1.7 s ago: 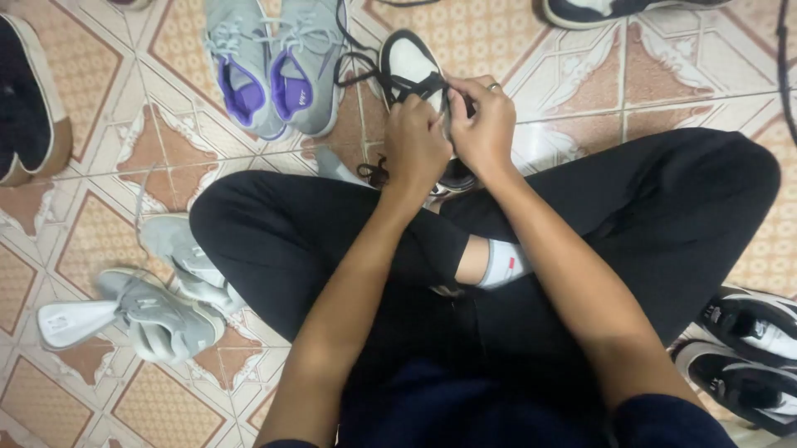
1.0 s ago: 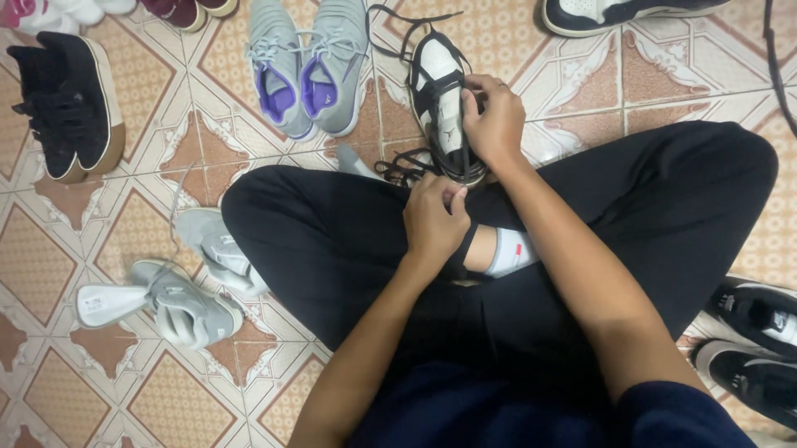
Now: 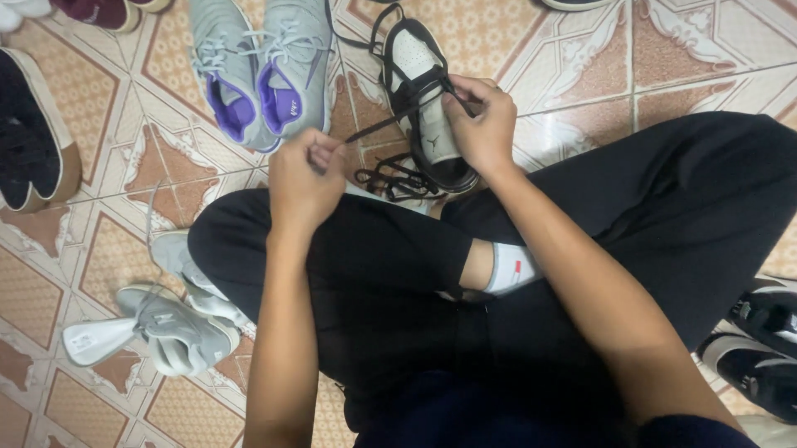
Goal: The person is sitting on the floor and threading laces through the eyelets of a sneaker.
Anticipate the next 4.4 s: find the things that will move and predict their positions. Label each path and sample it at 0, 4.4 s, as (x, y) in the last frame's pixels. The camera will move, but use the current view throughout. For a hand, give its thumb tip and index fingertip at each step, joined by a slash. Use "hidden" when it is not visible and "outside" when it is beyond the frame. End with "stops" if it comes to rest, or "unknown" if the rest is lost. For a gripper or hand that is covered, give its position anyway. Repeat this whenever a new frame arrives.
black and white sneaker: (427, 106) (449, 121)
black shoelace: (392, 119) (610, 22)
left hand: (340, 153)/(338, 158) (444, 98)/(445, 108)
right hand: (448, 101)/(449, 81) outside

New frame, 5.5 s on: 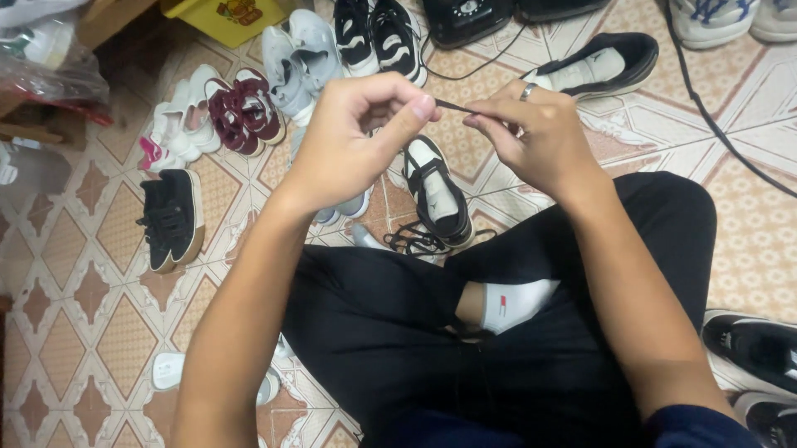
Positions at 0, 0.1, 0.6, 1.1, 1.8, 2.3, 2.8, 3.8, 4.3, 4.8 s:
black and white sneaker: (435, 189) (435, 189) (435, 189) (423, 167) (424, 161) (439, 179) (430, 175) (428, 176) (429, 174) (418, 172)
black shoelace: (451, 106) (450, 109) (403, 127) (419, 165) (430, 165) (447, 167) (435, 162) (432, 153) (431, 152) (430, 176)
left hand: (429, 108)/(438, 120) (425, 115)/(431, 123) (361, 127)/(366, 131) (435, 190)/(431, 183) (434, 169)/(433, 169) (436, 173)/(434, 169) (432, 180)/(430, 177) (434, 168)/(433, 166) (434, 169)/(435, 173) (425, 209)/(428, 206)
right hand: (472, 121)/(470, 109) (472, 119)/(470, 107) (455, 135)/(454, 127) (457, 165)/(456, 157) (449, 169)/(448, 164) (452, 172)/(453, 170) (439, 170)/(442, 161) (439, 163)/(440, 159) (437, 157)/(445, 157) (438, 154)/(444, 152)

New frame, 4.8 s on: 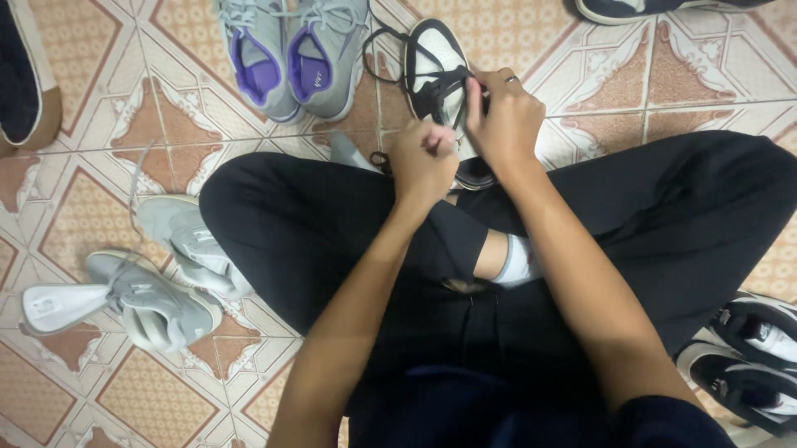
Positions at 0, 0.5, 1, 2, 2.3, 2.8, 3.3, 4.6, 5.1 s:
black and white sneaker: (448, 100) (449, 105) (457, 104) (432, 135) (432, 134) (441, 130) (438, 126) (438, 121) (443, 115)
black shoelace: (458, 106) (458, 134) (465, 130) (443, 199) (446, 216) (431, 258) (411, 266) (420, 246) (406, 237)
left hand: (441, 148)/(447, 145) (436, 214)/(436, 215) (436, 213)/(436, 214) (440, 292)/(439, 303) (437, 331)/(434, 348) (393, 424)/(391, 440) (353, 446)/outside outside unknown
right hand: (475, 79)/(481, 77) (480, 84)/(479, 72) (488, 88)/(493, 85) (455, 107)/(454, 100) (465, 108)/(465, 100) (472, 102)/(474, 94) (469, 99)/(469, 92) (457, 101)/(457, 92) (468, 96)/(467, 92)

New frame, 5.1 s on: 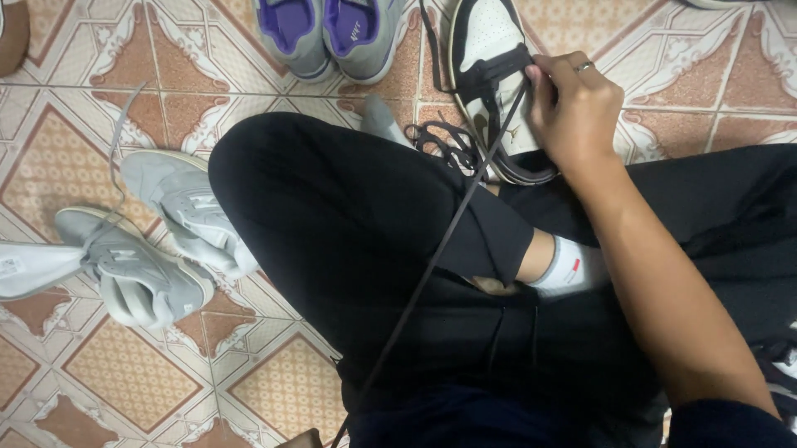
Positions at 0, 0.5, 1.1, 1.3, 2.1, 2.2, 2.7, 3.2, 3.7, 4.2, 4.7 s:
black and white sneaker: (501, 85) (533, 67) outside outside (537, 53) (531, 57) (529, 68) (524, 74) (516, 83) (517, 78) (523, 72)
black shoelace: (432, 219) (422, 204) (400, 425) outside (692, 85) (703, 68) (594, 5) (573, 19) (541, 29) (532, 32) (530, 35)
right hand: (540, 66)/(540, 61) (582, 56)/(589, 42) (524, 391)/(479, 387) outside unknown

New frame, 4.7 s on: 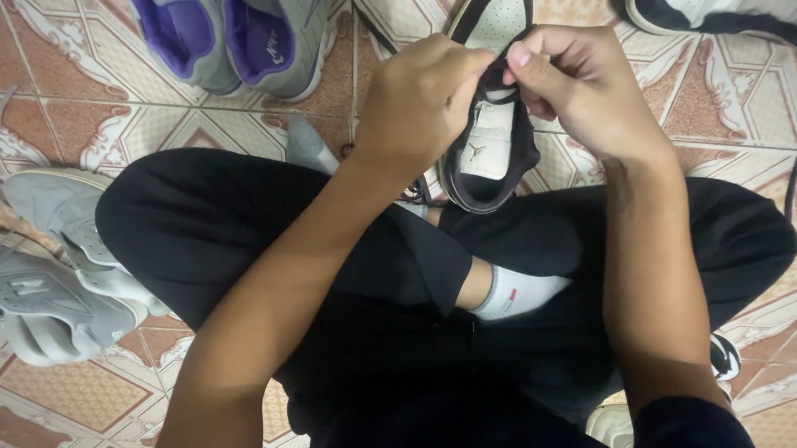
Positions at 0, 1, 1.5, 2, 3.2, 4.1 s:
black and white sneaker: (494, 102) (489, 85) (488, 84) (486, 81) (500, 77) (520, 95)
black shoelace: (504, 60) (512, 40) (509, 47) (504, 43) (536, 18) (531, 129)
left hand: (474, 70)/(487, 55) (451, 73)/(447, 76) (458, 84)/(455, 87) (464, 83)/(459, 86) (478, 101)/(468, 87) (483, 93)/(485, 83)
right hand: (511, 57)/(510, 83) (490, 116)/(501, 109) (484, 109)/(486, 93) (481, 105)/(482, 89) (514, 108)/(510, 107) (581, 175)/(580, 183)

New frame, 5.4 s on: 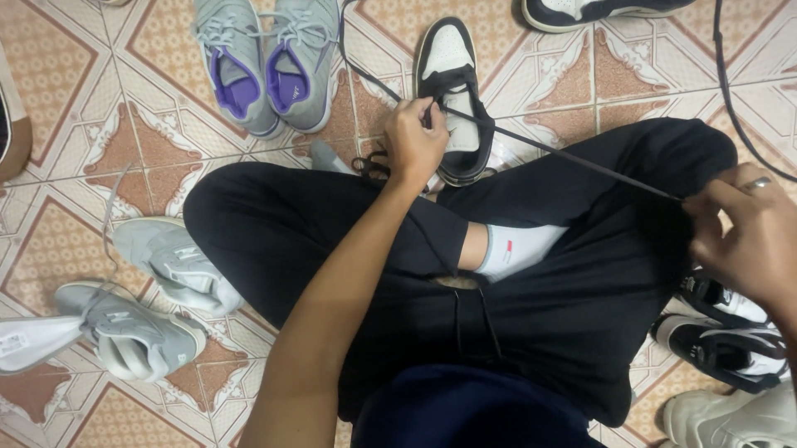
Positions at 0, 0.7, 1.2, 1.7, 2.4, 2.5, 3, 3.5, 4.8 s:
black and white sneaker: (455, 100) (458, 90) (456, 93) (453, 95) (439, 78) (440, 78) (440, 75) (442, 79) (449, 87)
black shoelace: (548, 149) hidden hidden (568, 162) (428, 69) (427, 69) (433, 71) (445, 88) (510, 109)
left hand: (434, 112)/(431, 102) (436, 102)/(431, 93) (436, 99)/(433, 94) (435, 99)/(433, 90) (430, 95)/(426, 88) (430, 95)/(427, 86) (430, 91)/(426, 85) (428, 91)/(424, 84) (435, 83)/(422, 78)

